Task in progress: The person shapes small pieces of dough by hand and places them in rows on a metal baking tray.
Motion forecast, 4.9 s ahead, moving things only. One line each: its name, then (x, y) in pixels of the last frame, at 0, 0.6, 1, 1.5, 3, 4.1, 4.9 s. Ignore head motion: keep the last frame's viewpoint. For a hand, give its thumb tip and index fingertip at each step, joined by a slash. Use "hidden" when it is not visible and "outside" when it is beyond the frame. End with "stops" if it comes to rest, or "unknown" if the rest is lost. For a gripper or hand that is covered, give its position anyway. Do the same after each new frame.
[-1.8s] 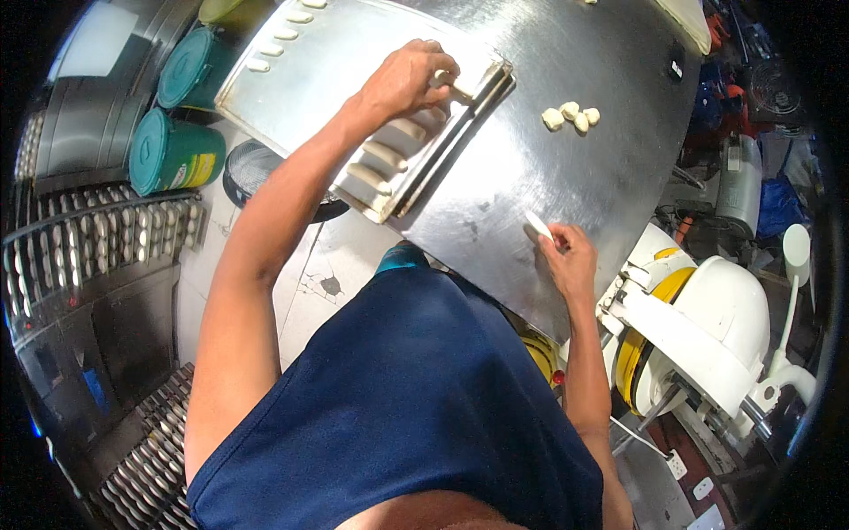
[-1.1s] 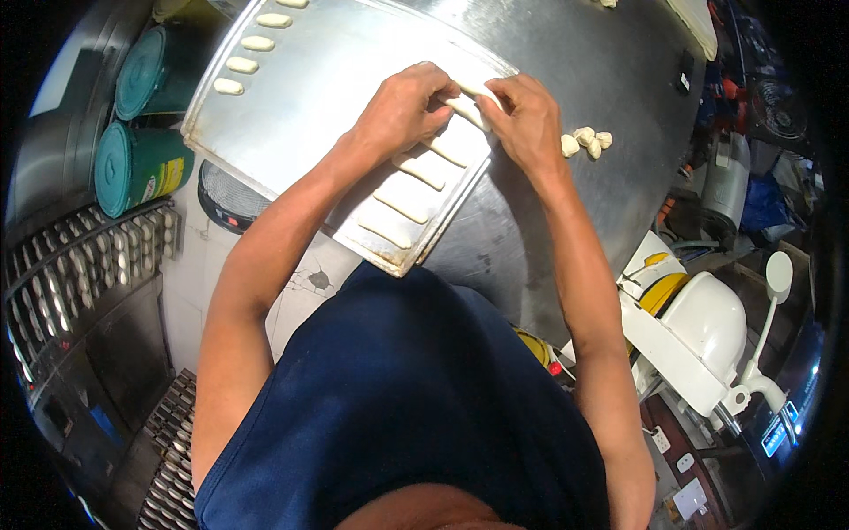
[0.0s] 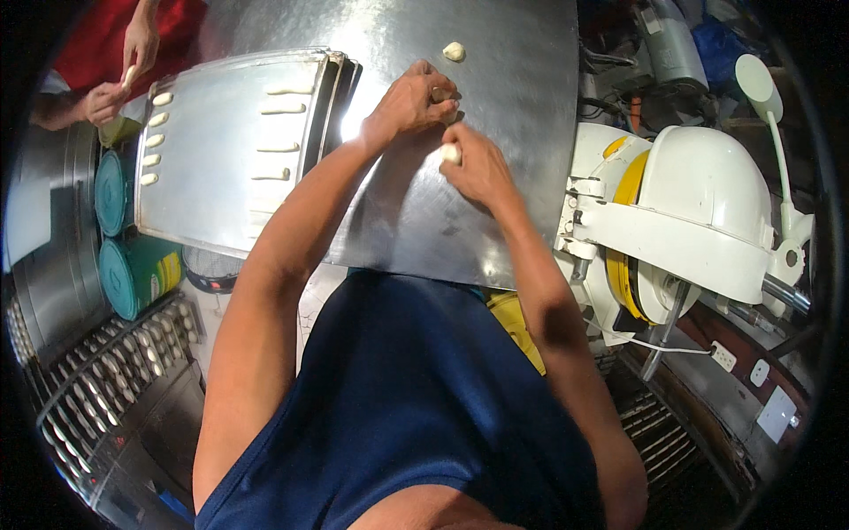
small dough piece: (438, 97) hidden hidden hidden hidden (449, 185) hidden
small dough piece: (451, 154) (499, 213) (499, 226) (495, 226) hidden hidden hidden
left hand: (448, 105)/(449, 86) (427, 197)/(423, 183) (469, 175)/(458, 159) (463, 170)/(451, 154) (452, 188)/(446, 172) (450, 185)/(451, 169) (445, 228)/(430, 188)
right hand: (446, 163)/(453, 144) (497, 223)/(499, 205) (471, 180)/(479, 170) (468, 189)/(481, 186) (460, 209)/(463, 182) (455, 218)/(461, 195) (455, 252)/(477, 212)

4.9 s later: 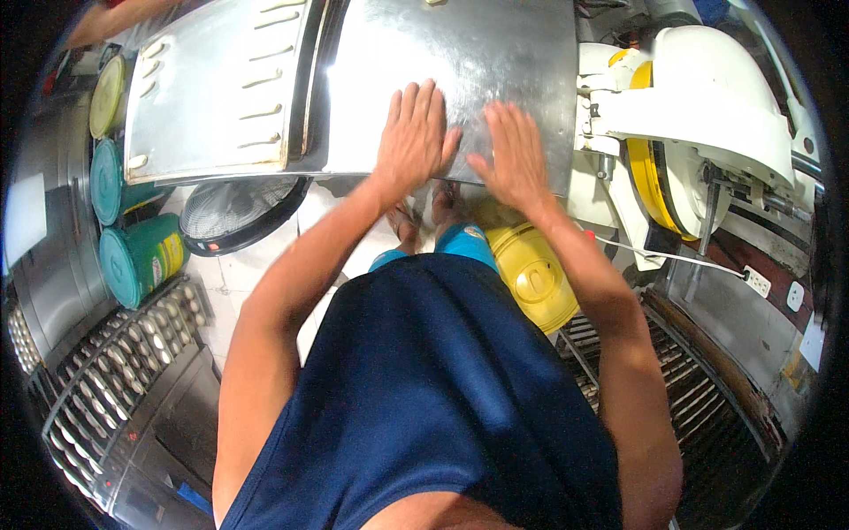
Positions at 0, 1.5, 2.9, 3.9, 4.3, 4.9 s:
small dough piece: hidden (414, 133) (211, 152) stops
small dough piece: hidden (518, 142) (215, 128) stops
small dough piece: outside outside outside (385, 60) hidden hidden
small dough piece: outside outside outside (507, 83) (497, 101) hidden
left hand: (455, 131)/(435, 89) (404, 142)/(402, 128) (205, 152)/(188, 141) (406, 67)/(399, 59) (452, 68)/(453, 48) (452, 70)/(455, 47)
right hand: (468, 156)/(488, 110) (523, 151)/(521, 141) (297, 51)/(302, 33) (499, 87)/(503, 77) (459, 60)/(469, 50) (462, 63)/(471, 61)

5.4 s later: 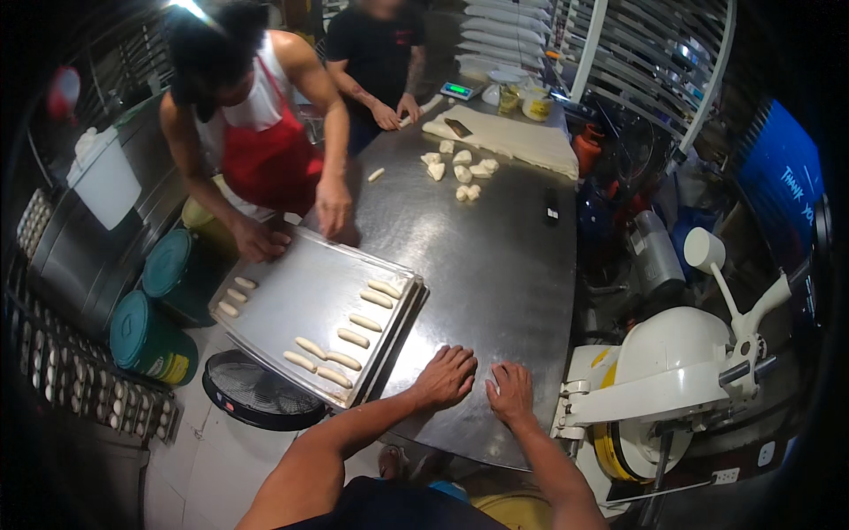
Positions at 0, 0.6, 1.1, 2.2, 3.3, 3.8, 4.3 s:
small dough piece: hidden hidden hidden hidden hidden (441, 387) (332, 332)
small dough piece: hidden hidden hidden hidden (495, 380) (507, 411) (363, 320)
left hand: (471, 381)/(472, 361) (471, 372)/(467, 361) (473, 374)/(470, 362) (479, 381)/(476, 365) (486, 360)/(476, 330) (433, 398)/(438, 385) (324, 340)/(330, 326)
right hand: (488, 383)/(494, 369) (482, 378)/(488, 360) (478, 385)/(485, 367) (485, 383)/(492, 366) (489, 354)/(509, 330) (510, 416)/(511, 408) (368, 327)/(373, 317)

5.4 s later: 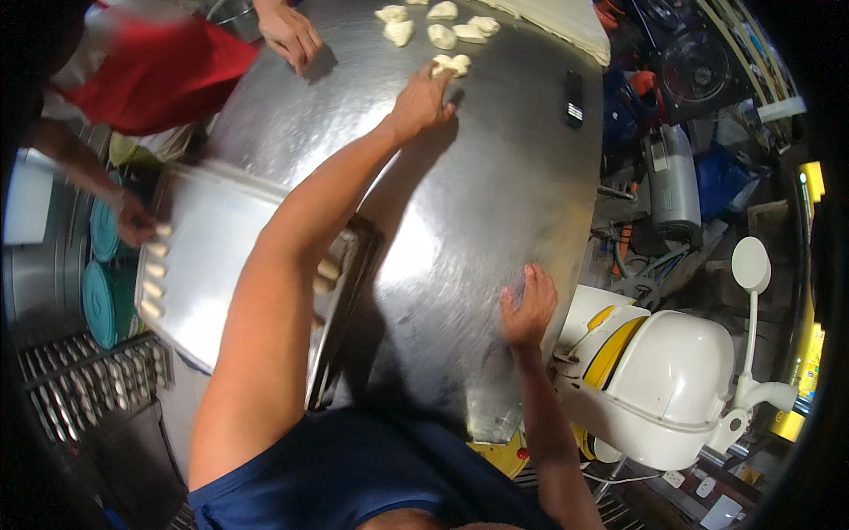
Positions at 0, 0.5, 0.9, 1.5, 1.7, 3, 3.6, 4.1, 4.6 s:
small dough piece: (443, 64) (447, 120) (454, 293) (426, 342) (408, 338) hidden hidden hidden hidden
small dough piece: (459, 64) (467, 125) (468, 303) (440, 363) (471, 364) hidden hidden hidden hidden
left hand: (452, 107)/(454, 73) (461, 132)/(453, 126) (447, 295)/(448, 283) (425, 342)/(425, 325) (410, 339)/(410, 324) (429, 315)/(428, 296) (434, 337)/(428, 317) (420, 348)/(422, 329) (420, 332)/(419, 317)
right hand: (510, 291)/(533, 268) (505, 289)/(528, 267) (461, 302)/(462, 281) (434, 354)/(436, 337) (465, 358)/(464, 347) (450, 329)/(464, 308) (466, 338)/(475, 322) (472, 354)/(476, 338) (460, 349)/(469, 328)

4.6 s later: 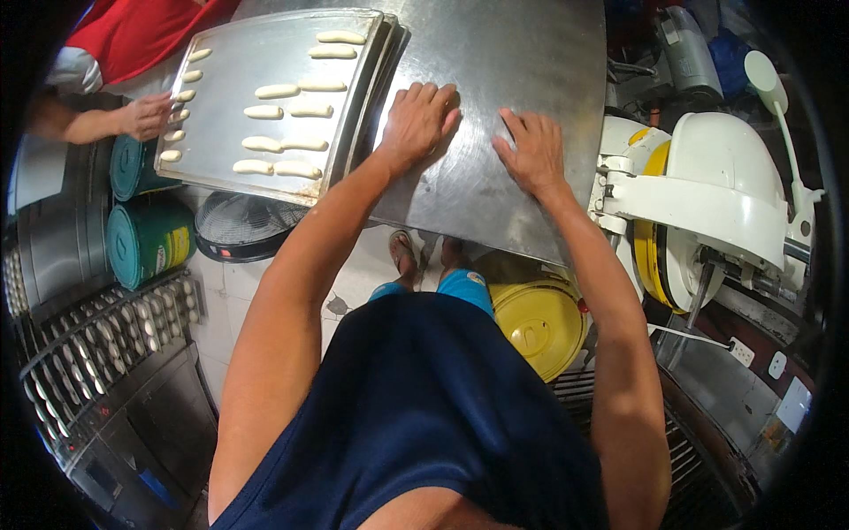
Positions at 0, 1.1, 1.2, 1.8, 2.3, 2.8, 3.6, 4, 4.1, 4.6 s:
small dough piece: hidden hidden hidden hidden hidden hidden (456, 139) (303, 58) (309, 61) (286, 58)
small dough piece: hidden hidden hidden hidden hidden hidden (529, 163) (418, 83) (375, 55) (289, 41)
left hand: (455, 123)/(451, 109) (457, 123)/(451, 95) (458, 140)/(449, 100) (452, 191)/(433, 144) (479, 110)/(462, 68) (493, 104)/(479, 67) (438, 145)/(440, 129) (291, 65)/(298, 53) (296, 69)/(304, 56) (258, 100)/(263, 85)
right hand: (500, 140)/(506, 115) (492, 143)/(502, 118) (494, 156)/(504, 129) (490, 202)/(518, 160) (494, 121)/(524, 89) (496, 112)/(524, 86) (540, 172)/(539, 159) (430, 90)/(433, 79) (382, 61)/(386, 52) (297, 67)/(298, 52)

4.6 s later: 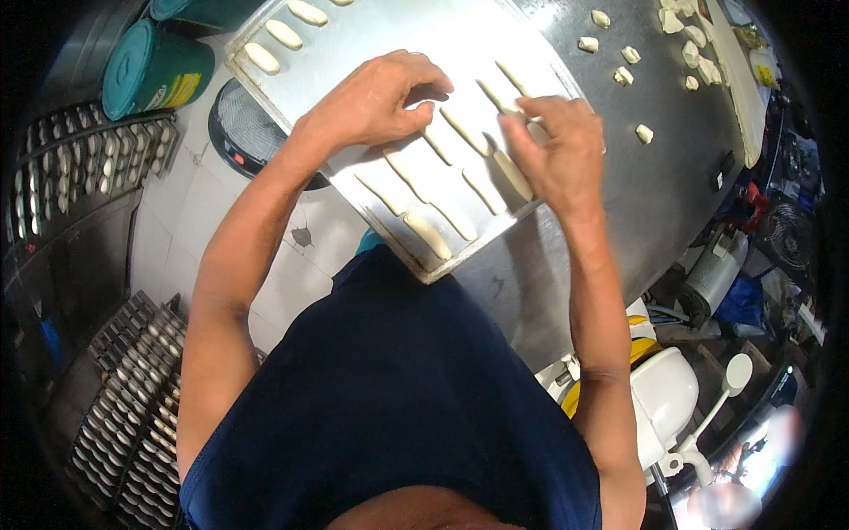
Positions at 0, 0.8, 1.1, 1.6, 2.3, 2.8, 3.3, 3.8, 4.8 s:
small dough piece: (439, 143) (434, 135) (401, 70) stops
small dough piece: (643, 134) (643, 134) (643, 134) hidden hidden hidden hidden (551, 298) hidden
left hand: (432, 105)/(447, 87) (411, 130)/(422, 112) (416, 114)/(428, 86) (610, 69)/(615, 64) (494, 266)/(518, 244) (510, 243)/(532, 216) (549, 240)/(562, 230) (547, 257)/(560, 242) (545, 256)/(553, 247)
right hand: (504, 121)/(517, 104) (447, 158)/(454, 147) (603, 136)/(612, 120) (579, 222)/(584, 211) (530, 303)/(560, 289) (543, 289)/(560, 271) (553, 263)/(570, 255) (562, 264)/(571, 256) (565, 285)/(572, 276)

